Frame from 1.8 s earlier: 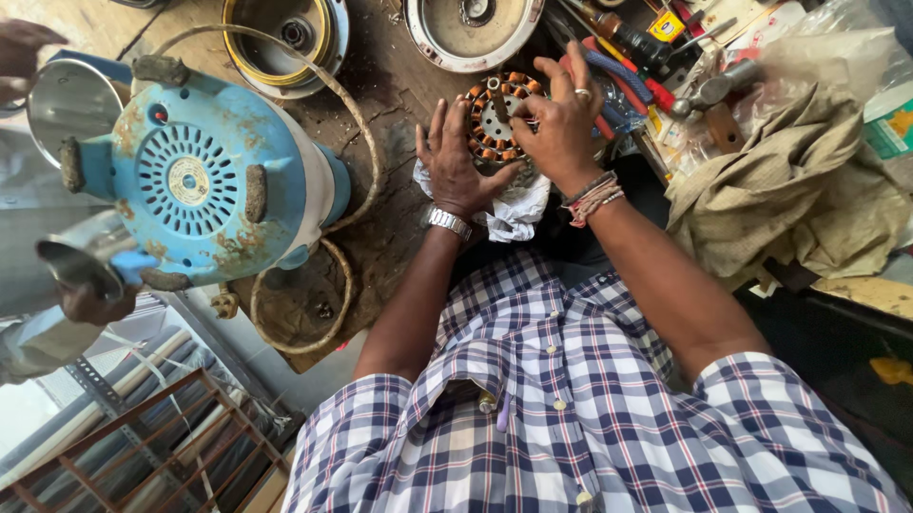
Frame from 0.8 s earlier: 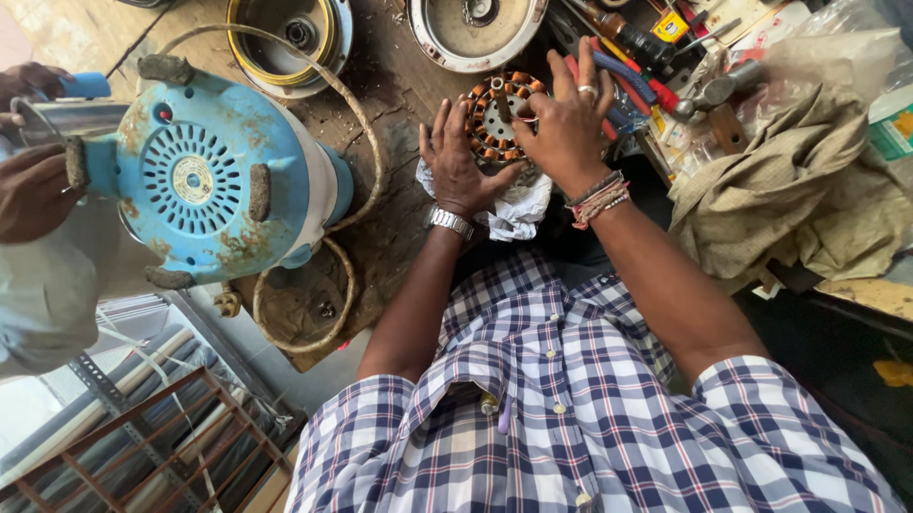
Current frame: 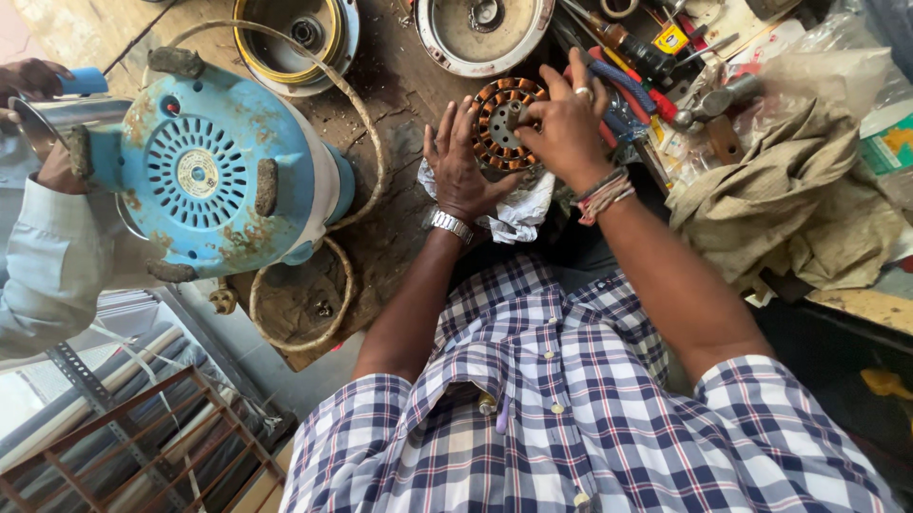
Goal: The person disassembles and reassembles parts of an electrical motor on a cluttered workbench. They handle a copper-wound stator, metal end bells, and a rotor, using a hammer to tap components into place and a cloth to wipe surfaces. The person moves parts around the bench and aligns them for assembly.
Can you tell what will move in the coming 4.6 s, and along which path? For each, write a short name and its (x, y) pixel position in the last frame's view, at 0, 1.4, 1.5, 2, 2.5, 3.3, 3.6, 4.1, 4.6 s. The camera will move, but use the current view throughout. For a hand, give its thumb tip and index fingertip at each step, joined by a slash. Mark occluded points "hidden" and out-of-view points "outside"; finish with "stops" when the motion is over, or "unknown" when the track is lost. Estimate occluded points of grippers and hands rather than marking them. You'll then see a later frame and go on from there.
copper-wound stator: (508, 123) (509, 122) (508, 118) (510, 118) (516, 125) (519, 128) (521, 128) (513, 128) (521, 138)
left hand: (521, 177)/(472, 107) (521, 171)/(475, 105) (523, 169)/(475, 102) (522, 150)/(476, 94) (521, 119)/(522, 104) (535, 109)/(524, 109) (532, 116)/(524, 110) (534, 117)/(525, 116) (527, 105)/(533, 93)
right hand: (517, 138)/(522, 129) (527, 108)/(534, 111) (525, 105)/(539, 108) (561, 108)/(559, 83) (528, 136)/(532, 126) (529, 146)/(531, 133) (528, 137)/(532, 132) (528, 138)/(530, 136) (584, 226)/(584, 215)

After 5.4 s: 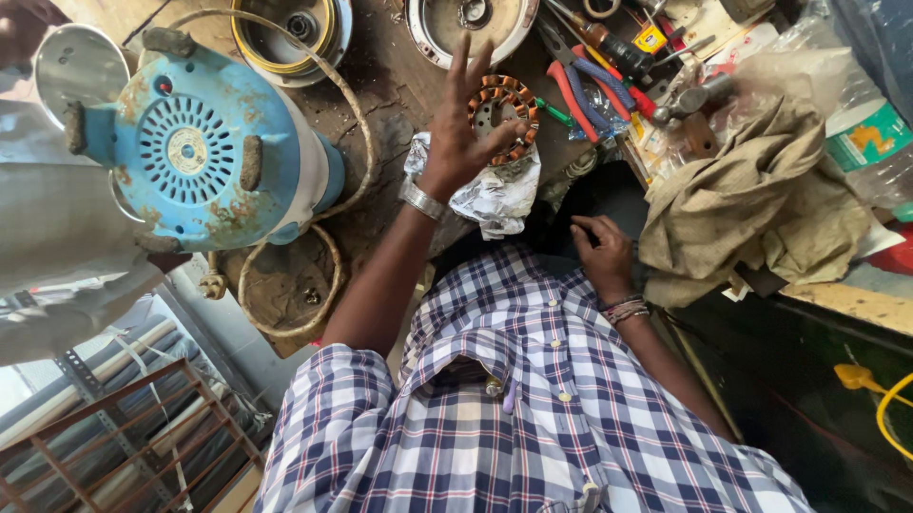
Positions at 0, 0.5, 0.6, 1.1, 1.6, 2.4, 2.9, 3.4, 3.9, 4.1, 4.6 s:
copper-wound stator: (501, 118) (491, 131) (471, 131) (413, 181) (413, 190) stops
crumpled white wrapper: (496, 195) (496, 195) (496, 195) (438, 214) (409, 144) stops
small metal bushing: hidden hidden hidden (472, 125) (472, 125) (522, 154) (485, 152) (476, 129) (475, 145) (479, 160) hidden
khaki rag: (730, 188) (730, 188) (730, 188) (730, 188) (730, 188) (730, 188) (730, 188) (730, 188) (730, 188) (757, 201) (582, 223)
left hand: (523, 118)/(468, 42) (492, 120)/(482, 109) (467, 126)/(455, 115) (408, 182)/(396, 169) (418, 187)/(390, 148) (505, 164)/(512, 163) (484, 155)/(490, 152) (468, 132)/(474, 130) (472, 149)/(474, 146) (467, 158)/(472, 163) (526, 188)/(551, 204)
right hand: (576, 226)/(577, 219) (575, 227)/(576, 219) (567, 222)/(575, 208) (461, 221)/(471, 194) (496, 173)/(498, 154) (526, 172)/(523, 134) (514, 210)/(496, 142) (538, 227)/(518, 182) (640, 220)/(672, 165) (731, 230)/(751, 192) (592, 237)/(568, 187)

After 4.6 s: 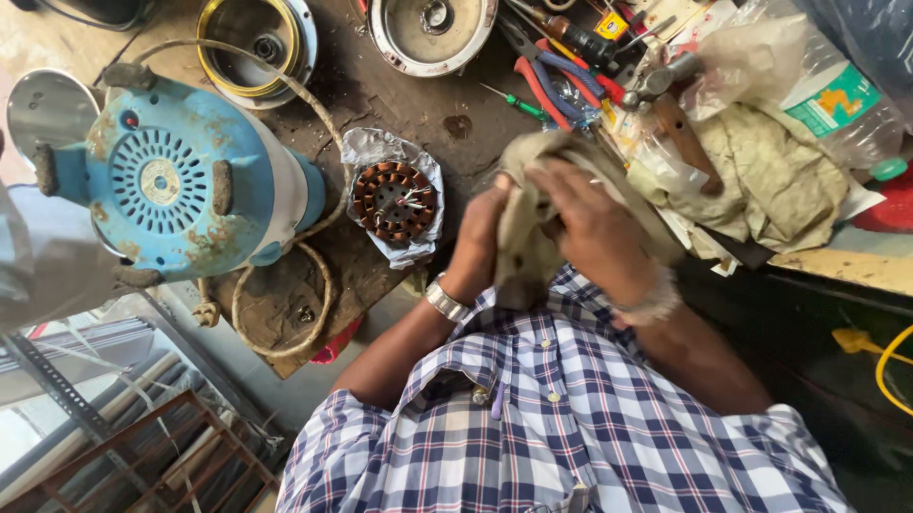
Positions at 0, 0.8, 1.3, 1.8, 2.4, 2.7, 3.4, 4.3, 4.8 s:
small metal bushing: hidden hidden (504, 184) (497, 172) (446, 283) (446, 210) (445, 95) (427, 134) (427, 134)
khaki rag: (549, 207) (530, 210) (552, 195) (728, 217) (788, 222) stops
gold metal ring: (250, 44) (250, 44) (250, 44) (250, 44) (250, 44) (250, 44) (250, 44) (245, 49) outside
left hand: (500, 182)/(528, 194) (498, 193)/(526, 201) (493, 177)/(509, 180) (496, 177)/(502, 170) (443, 312)/(466, 288) (449, 364)/(447, 338) (447, 115)/(438, 87) (296, 32)/(272, 7) (318, 7)/outside
right hand: (571, 220)/(540, 176) (537, 210)/(530, 188) (588, 204)/(576, 171) (794, 257)/(820, 210) (445, 317)/(422, 281) (470, 327)/(444, 309) (566, 251)/(533, 217) (550, 266)/(536, 230) (549, 263)/(537, 225)

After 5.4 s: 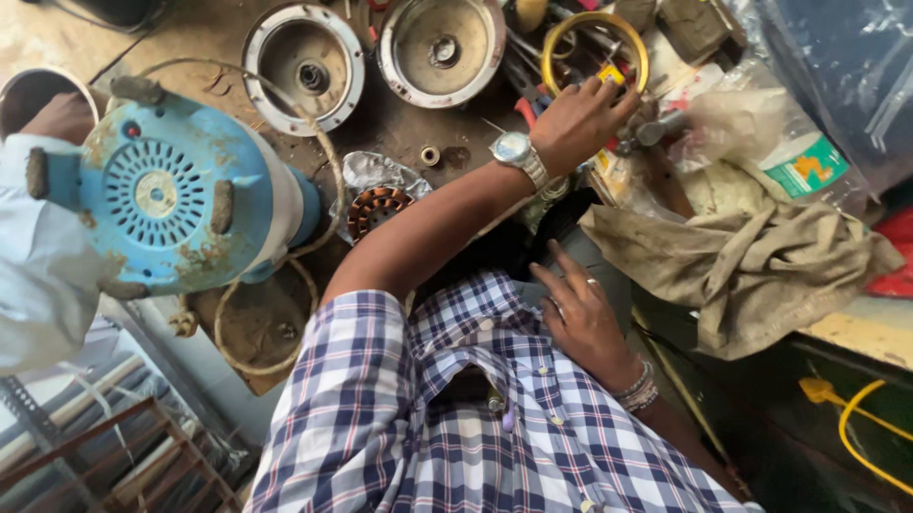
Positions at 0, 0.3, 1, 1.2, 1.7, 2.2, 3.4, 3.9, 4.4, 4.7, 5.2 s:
small metal bushing: (429, 155) (429, 155) (429, 155) (429, 155) (429, 155) (429, 155) (429, 155) (429, 155) (435, 114) (438, 91) hidden
deep steel end bell with wide flange: (305, 71) (305, 72) (548, 170) (607, 198) (559, 215) (506, 244) (533, 239) (663, 108) (655, 127) stops
left hand: (613, 116)/(630, 87) (370, 59)/(362, 38) (519, 215)/(541, 181) (569, 278)/(583, 223) (527, 235)/(561, 195) (431, 205)/(511, 243) (518, 258)/(529, 245) (425, 159)/(417, 134) (427, 153)/(427, 136) (431, 103)/(427, 88) (448, 41)/(446, 27)
right hand: (546, 303)/(536, 265) (541, 295)/(532, 259) (612, 186)/(565, 166) (652, 176)/(614, 137) (605, 189)/(570, 188) (502, 294)/(516, 178) (527, 278)/(529, 211) (716, 143)/(664, 96) (637, 197)/(612, 186) (607, 220)/(592, 210) (564, 263)/(554, 253)

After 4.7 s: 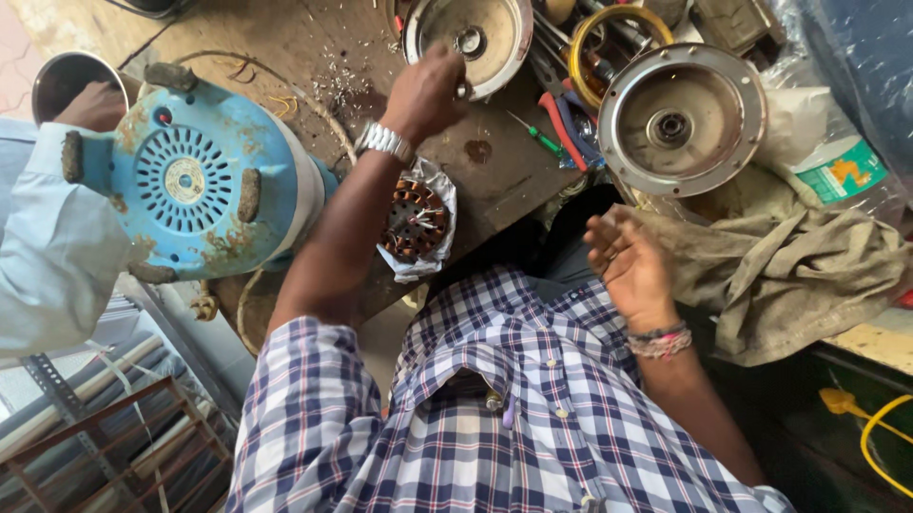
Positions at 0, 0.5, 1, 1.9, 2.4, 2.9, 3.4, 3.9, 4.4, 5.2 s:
small metal bushing: (462, 90) hidden hidden hidden (516, 190) stops
khaki rag: (785, 274) (785, 274) (785, 274) (763, 279) (625, 281) (609, 271) (564, 230) (593, 277) (600, 242) (680, 266)
shallow white-rimmed end bell: (469, 40) (478, 33) (485, 39) (518, 198) (518, 189) stops
left hand: (454, 101)/(451, 86) (472, 38)/(471, 24) (485, 49)/(484, 32) (534, 202)/(536, 193) (647, 263)/(656, 274) (625, 278)/(638, 244) (556, 220)/(576, 216) (589, 261)/(608, 272) (585, 282)/(596, 256) (608, 287)/(624, 245)
right hand: (632, 224)/(617, 213) (586, 266)/(576, 255) (648, 251)/(660, 228) (727, 296)/(807, 251) (650, 294)/(670, 277) (653, 292)/(661, 268) (567, 312)/(598, 258) (586, 299)/(604, 267) (596, 299)/(641, 251) (717, 315)/(685, 277)

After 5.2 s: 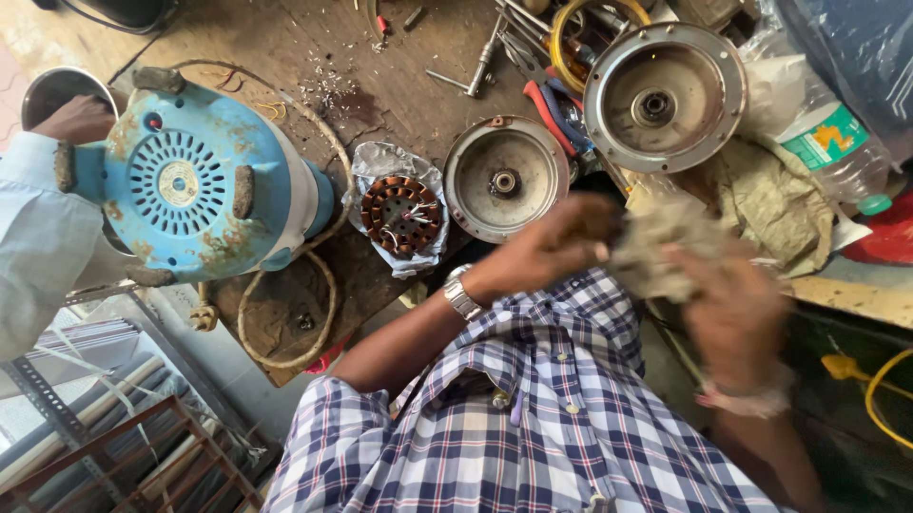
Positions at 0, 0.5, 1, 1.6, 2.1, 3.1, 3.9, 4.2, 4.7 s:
khaki rag: (668, 245) (890, 194) stops
deep steel end bell with wide flange: (663, 98) (663, 98) (663, 98) (663, 98) (663, 98) (663, 98) (796, 153) (785, 160) (785, 160)
shallow white-rimmed end bell: (505, 180) (505, 180) (505, 180) (505, 180) (505, 180) (505, 180) (505, 180) (505, 180) (509, 145)
short steel tube: hidden hidden hidden hidden outside (520, 11) stops
right hand: (704, 279)/(670, 244) (696, 280)/(692, 256) (654, 241)/(648, 223) (631, 254)/(623, 237) (617, 257)/(607, 238) (744, 188)/(770, 171) (805, 214)/(811, 208) (744, 241)/(727, 232) (543, 169)/(544, 143)

